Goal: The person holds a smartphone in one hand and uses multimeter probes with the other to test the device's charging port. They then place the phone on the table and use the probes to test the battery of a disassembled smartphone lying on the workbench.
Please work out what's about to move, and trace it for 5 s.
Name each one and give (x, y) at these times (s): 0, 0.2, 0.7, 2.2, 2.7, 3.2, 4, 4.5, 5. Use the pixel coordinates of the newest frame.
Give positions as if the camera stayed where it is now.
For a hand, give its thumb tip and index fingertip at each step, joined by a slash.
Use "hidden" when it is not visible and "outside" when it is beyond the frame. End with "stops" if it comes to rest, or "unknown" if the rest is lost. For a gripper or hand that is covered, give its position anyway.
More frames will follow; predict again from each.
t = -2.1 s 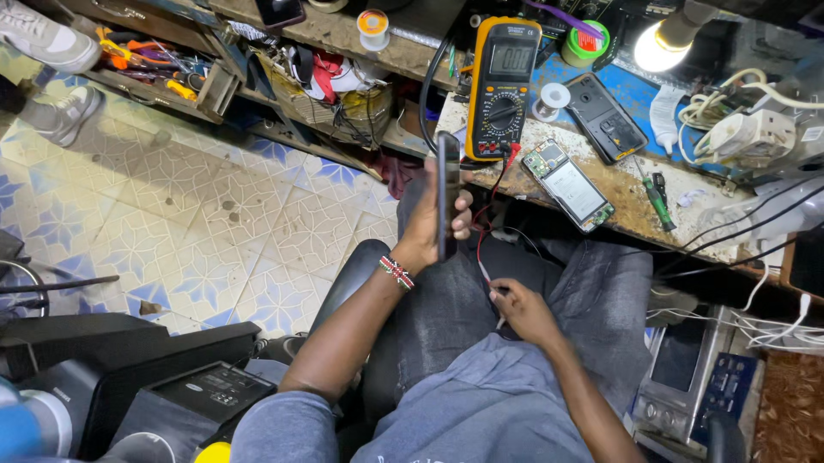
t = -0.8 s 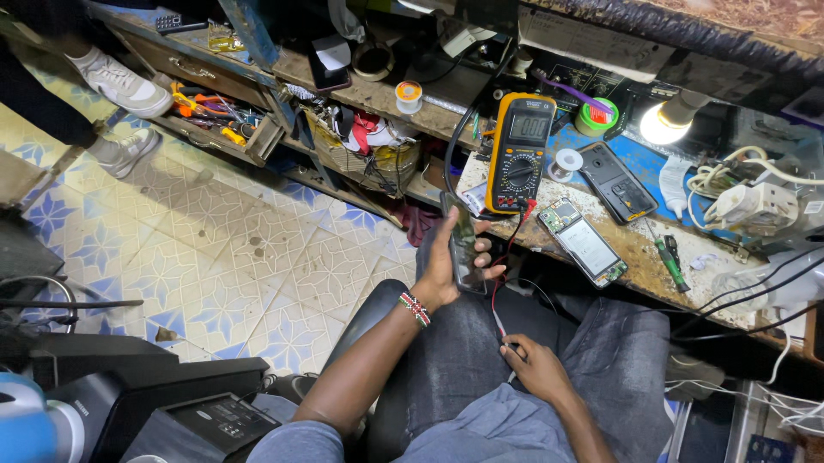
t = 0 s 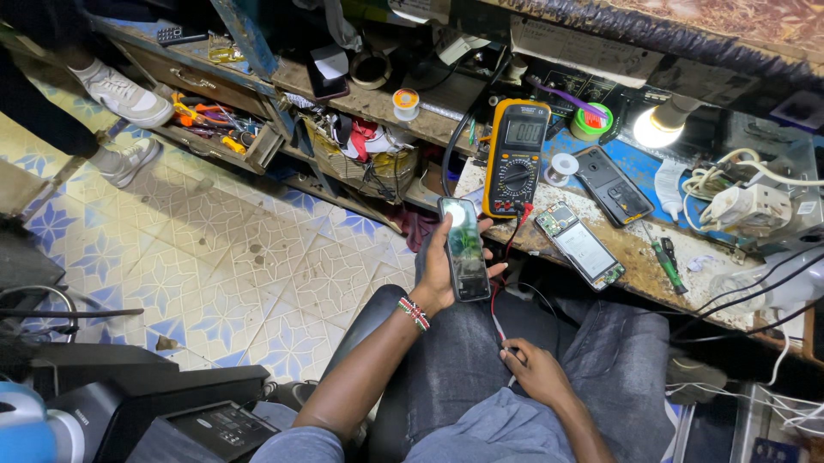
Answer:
dark blue smartphone: (465, 250) (464, 249) (464, 250) (457, 250) (459, 250) (448, 247) (415, 239) (420, 234) (428, 228)
left hand: (449, 223)/(493, 230) (450, 223)/(491, 225) (455, 223)/(494, 223) (442, 226)/(495, 225) (445, 225)/(495, 224) (426, 219)/(475, 228) (394, 213)/(447, 216) (398, 216)/(442, 216) (406, 221)/(438, 224)

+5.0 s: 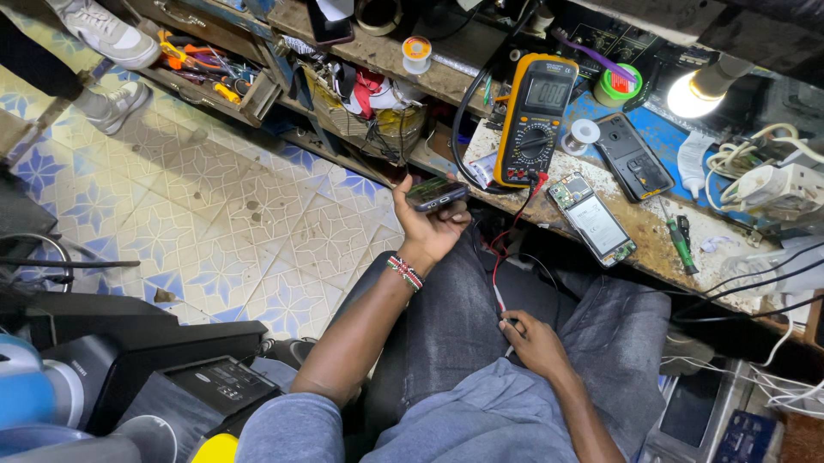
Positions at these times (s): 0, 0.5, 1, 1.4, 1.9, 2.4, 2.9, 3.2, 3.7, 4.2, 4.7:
dark blue smartphone: (435, 193) (436, 193) (436, 192) (437, 193) (438, 192) (444, 206) (475, 194) (471, 196) (465, 199) (434, 200) (442, 201)
left hand: (412, 185)/(446, 189) (412, 184)/(447, 188) (413, 184)/(447, 188) (413, 184)/(448, 188) (415, 185)/(448, 188) (411, 173)/(457, 198) (476, 189)/(471, 178) (467, 186)/(466, 179) (460, 188)/(458, 181) (425, 180)/(459, 189) (418, 169)/(458, 182)

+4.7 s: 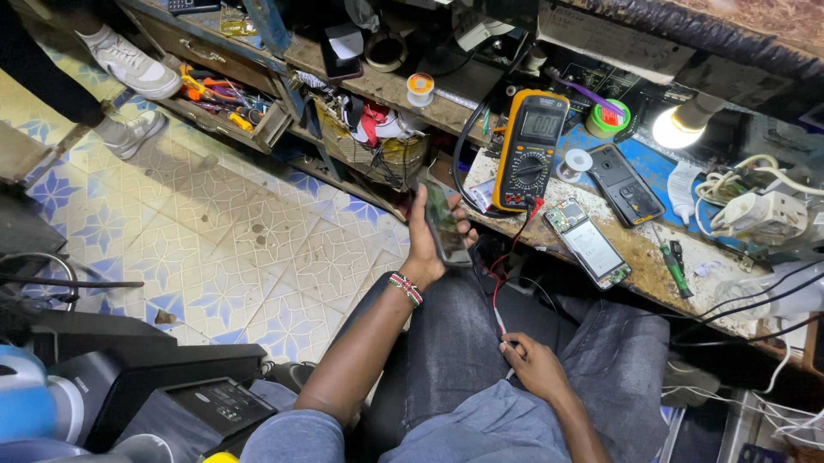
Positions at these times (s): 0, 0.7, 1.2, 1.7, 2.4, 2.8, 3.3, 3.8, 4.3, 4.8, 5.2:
left hand: (422, 194)/(459, 206) (426, 194)/(469, 193) (429, 198)/(465, 194) (428, 197)/(465, 193) (422, 197)/(464, 192) (433, 199)/(465, 193) (450, 203)/(472, 199) (453, 205)/(481, 203) (448, 203)/(478, 200) (440, 199)/(480, 204) (428, 193)/(483, 205)

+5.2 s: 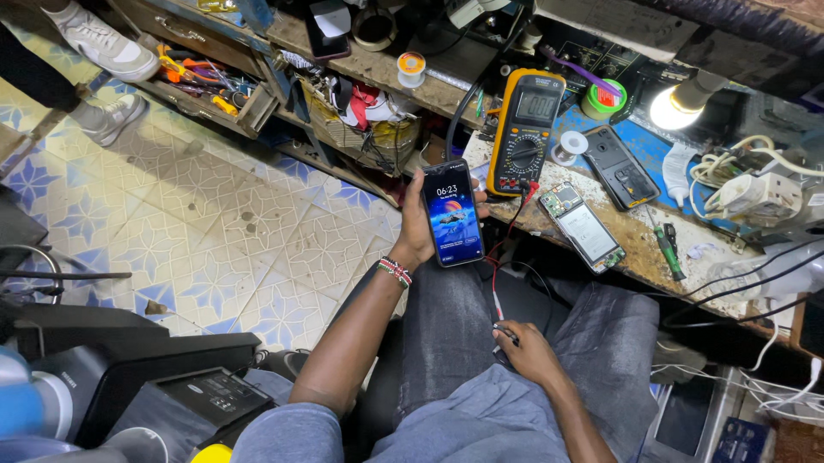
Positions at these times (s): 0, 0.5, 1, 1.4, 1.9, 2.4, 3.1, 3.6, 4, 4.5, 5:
left hand: (420, 178)/(477, 190) (439, 190)/(480, 191) (449, 213)/(480, 190) (450, 222)/(480, 189) (453, 217)/(481, 190) (433, 183)/(480, 188) (435, 182)/(479, 186) (454, 225)/(479, 191) (453, 225)/(479, 192) (463, 212)/(479, 191) (461, 208)/(479, 191)

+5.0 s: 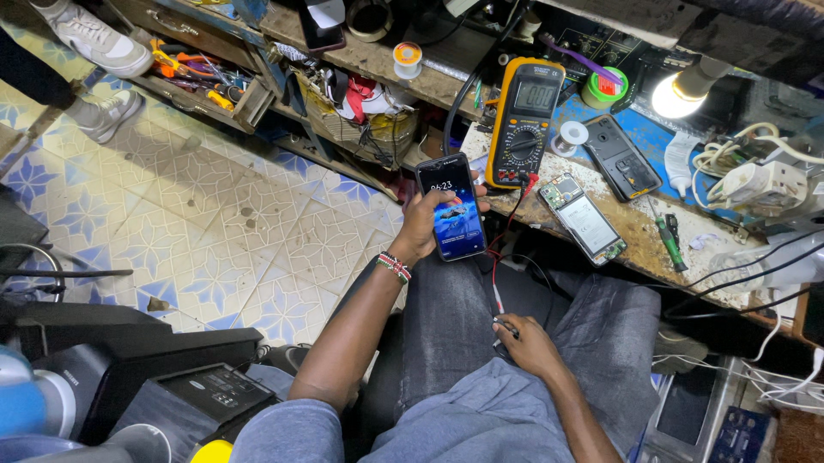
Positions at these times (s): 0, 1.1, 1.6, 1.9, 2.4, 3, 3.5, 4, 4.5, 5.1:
left hand: (458, 202)/(477, 184) (466, 203)/(479, 184) (474, 202)/(480, 184) (476, 204)/(479, 185) (467, 201)/(478, 184) (438, 200)/(476, 181) (448, 206)/(479, 182) (472, 204)/(479, 184) (459, 200)/(481, 186) (458, 201)/(478, 184)

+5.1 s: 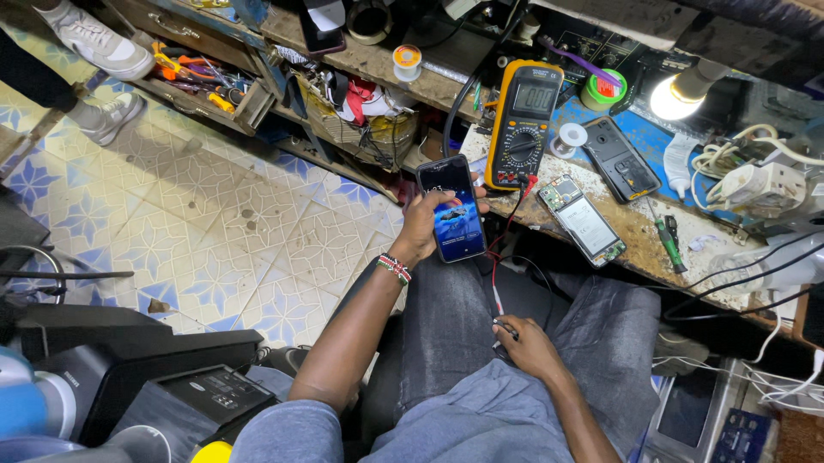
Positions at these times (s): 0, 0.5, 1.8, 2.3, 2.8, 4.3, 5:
black remote control: hidden hidden hidden hidden (375, 62) (297, 18) hidden
left hand: (457, 202)/(477, 185) (450, 193)/(469, 179) (451, 193)/(472, 183) (456, 196)/(476, 190) (453, 191)/(462, 198) (459, 189)/(468, 195) (456, 191)/(483, 189)

